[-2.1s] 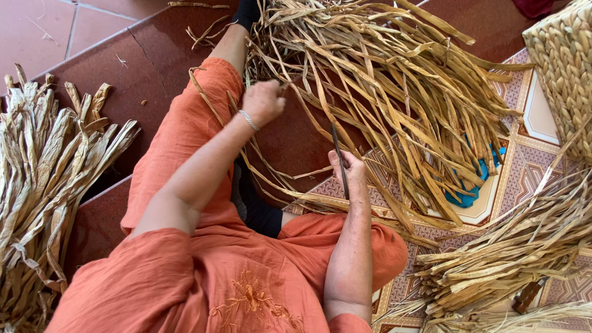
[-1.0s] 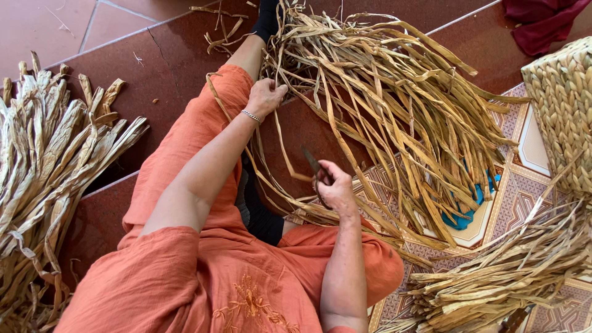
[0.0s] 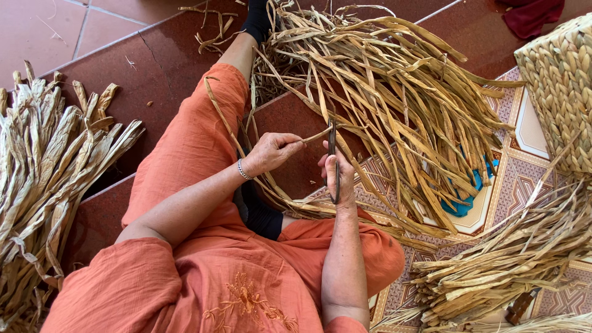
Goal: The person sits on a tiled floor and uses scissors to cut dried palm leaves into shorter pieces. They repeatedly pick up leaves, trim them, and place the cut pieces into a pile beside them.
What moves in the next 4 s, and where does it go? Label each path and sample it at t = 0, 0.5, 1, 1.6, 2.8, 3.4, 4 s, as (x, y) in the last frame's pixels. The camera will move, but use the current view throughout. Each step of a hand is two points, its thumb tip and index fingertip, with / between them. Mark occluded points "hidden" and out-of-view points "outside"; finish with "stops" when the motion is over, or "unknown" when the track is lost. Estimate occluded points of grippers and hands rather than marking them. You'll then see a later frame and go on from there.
black metal scissors: (334, 162) (334, 162) (357, 167) (409, 188) (327, 163) (327, 165) (257, 138)
long dried leaf strip: hidden hidden hidden (304, 82) hidden (240, 83) (229, 111)
left hand: (300, 145)/(303, 143) (284, 122)/(293, 118) (325, 111)/(328, 108) (296, 87)/(301, 71) unknown
right hand: (332, 156)/(326, 142) (329, 156)/(329, 151) (349, 159)/(356, 157) (414, 178)/(407, 172) (325, 171)/(332, 156) (316, 163)/(322, 150) (260, 127)/(243, 134)

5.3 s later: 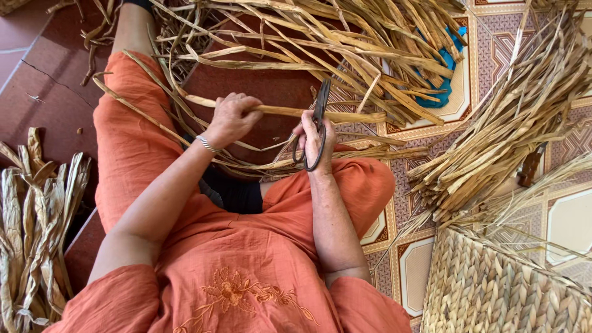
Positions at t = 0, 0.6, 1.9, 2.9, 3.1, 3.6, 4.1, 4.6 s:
black metal scissors: (316, 125) (341, 128) (291, 133) (371, 130) (383, 135) (334, 122) (335, 125) (308, 128)
wide dried leaf strip: (278, 111) (264, 118) (255, 116) (296, 128) (301, 115) (304, 118) hidden hidden
flat dried leaf strip: hidden hidden hidden hidden hidden (293, 125) (301, 156) (282, 143)
left hand: (261, 114)/(260, 110) (217, 116)/(223, 117) (278, 99)/(280, 103) (304, 98)/(304, 81) (308, 130)/(308, 120) (277, 126)/(277, 126) (272, 155)/(288, 137) (293, 99)/(295, 98)
right hand: (308, 114)/(307, 113) (335, 113)/(343, 113) (280, 125)/(292, 112) (394, 121)/(365, 111) (412, 128)/(383, 115) (327, 112)/(328, 117) (313, 121)/(323, 113) (289, 125)/(296, 120)

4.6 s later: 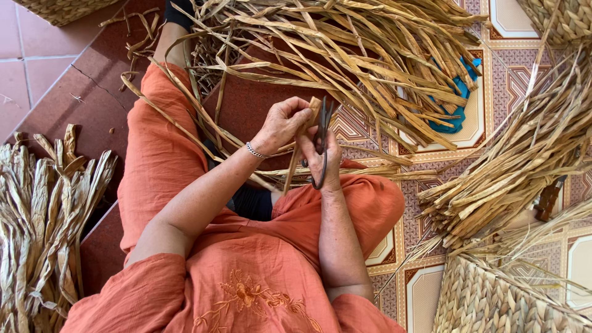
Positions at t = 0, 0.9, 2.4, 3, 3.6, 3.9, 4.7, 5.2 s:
black metal scissors: (322, 141) (317, 144) (399, 152) (362, 141) (339, 146) (336, 143) (429, 175) (433, 179)
flat dried leaf strip: (296, 153) (277, 158) hidden hidden hidden hidden hidden hidden
wide dried leaf strip: hidden hidden (363, 133) (336, 140) (317, 129) (315, 128) hidden hidden
left hand: (310, 112)/(312, 112) (309, 114)/(310, 117) (332, 145)/(337, 144) (345, 120)/(347, 116) (334, 113)/(333, 115) (333, 114)/(332, 118) (338, 151)/(346, 145) (314, 175)/(322, 167)
right hand: (304, 136)/(311, 132) (313, 134)/(312, 134) (398, 133)/(400, 134) (347, 132)/(352, 125) (334, 134)/(335, 129) (332, 135)/(334, 132) (456, 182)/(432, 155) (460, 189)/(437, 159)

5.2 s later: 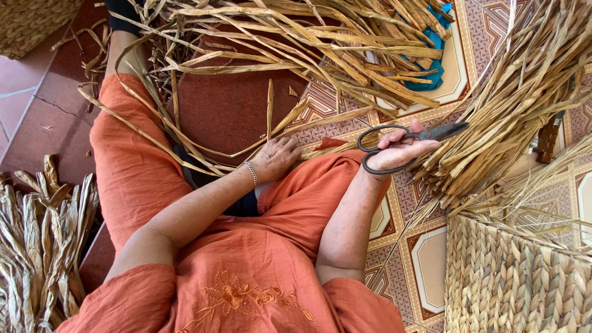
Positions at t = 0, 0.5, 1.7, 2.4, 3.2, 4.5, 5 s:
black metal scissors: (411, 142) (412, 143) (420, 151) (393, 129) (361, 125) (428, 167) (402, 135)
bunch of long dried leaves: (310, 154) (286, 163) (275, 143) (298, 125) (311, 114) (320, 132) (316, 127)
left hand: (293, 160)/(299, 151) (282, 176)/(289, 165) (324, 141)/(321, 128) (320, 118)/(323, 121) (319, 113)/(322, 116) (331, 137)/(334, 127) (316, 132)/(323, 124)
right hand: (438, 147)/(412, 120) (441, 146)/(415, 122) (452, 159)/(428, 133) (415, 124)/(388, 111) (368, 112)/(349, 109) (457, 178)/(438, 150) (400, 117)/(398, 115)

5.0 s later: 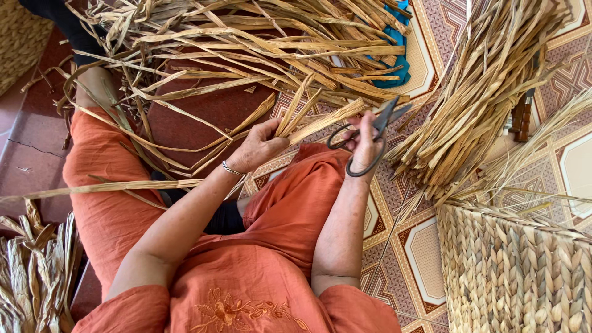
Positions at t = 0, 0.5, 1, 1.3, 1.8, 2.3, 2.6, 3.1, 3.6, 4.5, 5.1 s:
black metal scissors: (372, 134) (324, 125) (301, 133) (299, 135) (305, 132) (398, 138) (390, 130) (374, 137) (369, 137) (360, 147) (360, 147)
bunch of long dried leaves: (276, 141) (267, 133) (253, 132) (252, 132) (254, 136) (254, 132) (275, 132) (258, 128) (228, 134) (171, 119) (209, 125)
left hand: (287, 142)/(294, 133) (288, 131)/(288, 127) (275, 122)/(274, 119) (273, 122)/(273, 120) (277, 128)/(276, 128) (275, 125)/(275, 118) (297, 125)/(297, 119) (273, 114)/(272, 113) (245, 126)/(243, 117) (194, 107)/(192, 86) (227, 114)/(223, 99)
right hand: (367, 118)/(366, 116) (315, 114)/(313, 109) (301, 120)/(288, 120) (298, 122)/(291, 124) (309, 123)/(297, 130) (417, 121)/(399, 118) (381, 118)/(389, 120) (363, 145)/(377, 135) (360, 149)/(376, 140) (265, 146)/(275, 153) (266, 107)/(262, 100)

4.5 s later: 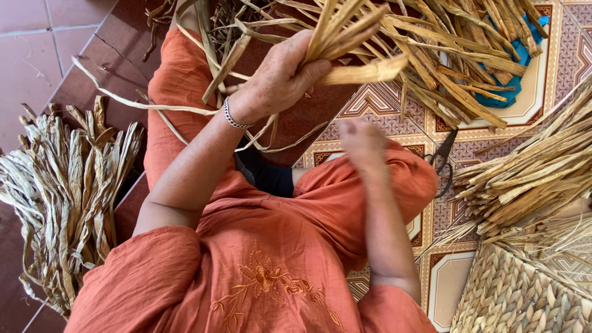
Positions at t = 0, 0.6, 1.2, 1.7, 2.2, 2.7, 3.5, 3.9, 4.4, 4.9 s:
bunch of long dried leaves: (296, 69) (311, 86) (338, 91) (342, 96) (346, 102) (348, 111) (353, 132) (373, 139) (452, 157) (462, 162)
left hand: (326, 64)/(333, 42) (338, 82)/(339, 64) (362, 87)/(364, 80) (364, 85)/(367, 83) (368, 94)/(372, 89) (366, 113)/(366, 112) (345, 136)/(353, 124) (297, 118)/(297, 113) (225, 60)/(232, 12) (354, 193)/(379, 171)
right hand: (344, 125)/(350, 134) (375, 87)/(370, 78) (382, 91)/(374, 85) (387, 93)/(385, 89) (386, 95)/(383, 81) (405, 94)/(398, 81) (487, 125)/(473, 120) (548, 179)/(534, 172) outside outside

